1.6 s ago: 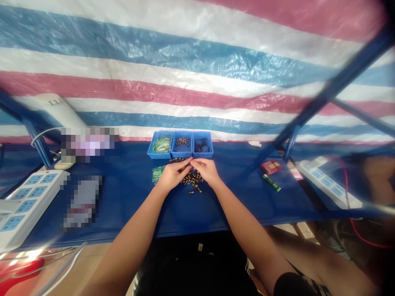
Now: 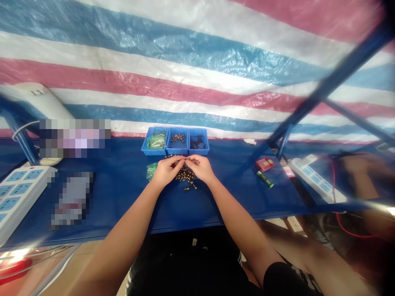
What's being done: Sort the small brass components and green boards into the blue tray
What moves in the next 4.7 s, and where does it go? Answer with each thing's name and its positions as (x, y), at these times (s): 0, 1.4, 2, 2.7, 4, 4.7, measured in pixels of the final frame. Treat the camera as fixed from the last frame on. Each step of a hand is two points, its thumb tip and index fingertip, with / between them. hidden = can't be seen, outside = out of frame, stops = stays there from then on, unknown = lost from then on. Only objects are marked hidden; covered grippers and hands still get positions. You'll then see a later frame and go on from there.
small brass and black component: (186, 159) (199, 149) (198, 150) hidden hidden hidden
small brass and black component: hidden hidden hidden (190, 166) (185, 157) (185, 157)
right hand: (186, 161)/(185, 161) (200, 150)/(198, 148) (199, 153)/(197, 150) (191, 167)/(190, 167) (187, 160)/(186, 157) (187, 160)/(186, 157)

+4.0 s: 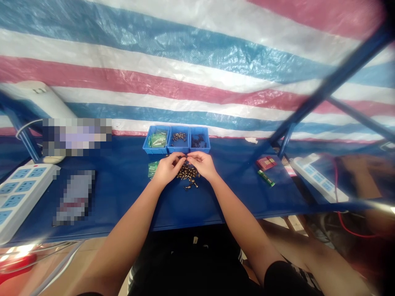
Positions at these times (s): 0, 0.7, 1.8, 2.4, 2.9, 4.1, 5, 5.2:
thin black tool: (179, 157) (179, 157) (179, 156) (178, 156) (178, 156) (177, 157) (170, 154) (169, 153)
small brass and black component: (186, 155) (186, 156) (188, 156) (190, 153) (196, 146) hidden hidden hidden
right hand: (188, 159)/(187, 156) (188, 159)/(187, 155) (189, 157)/(188, 157) (192, 154)/(190, 154) (196, 152)/(196, 146) (193, 161)/(191, 161) (186, 161)/(185, 156) (187, 160)/(186, 156)

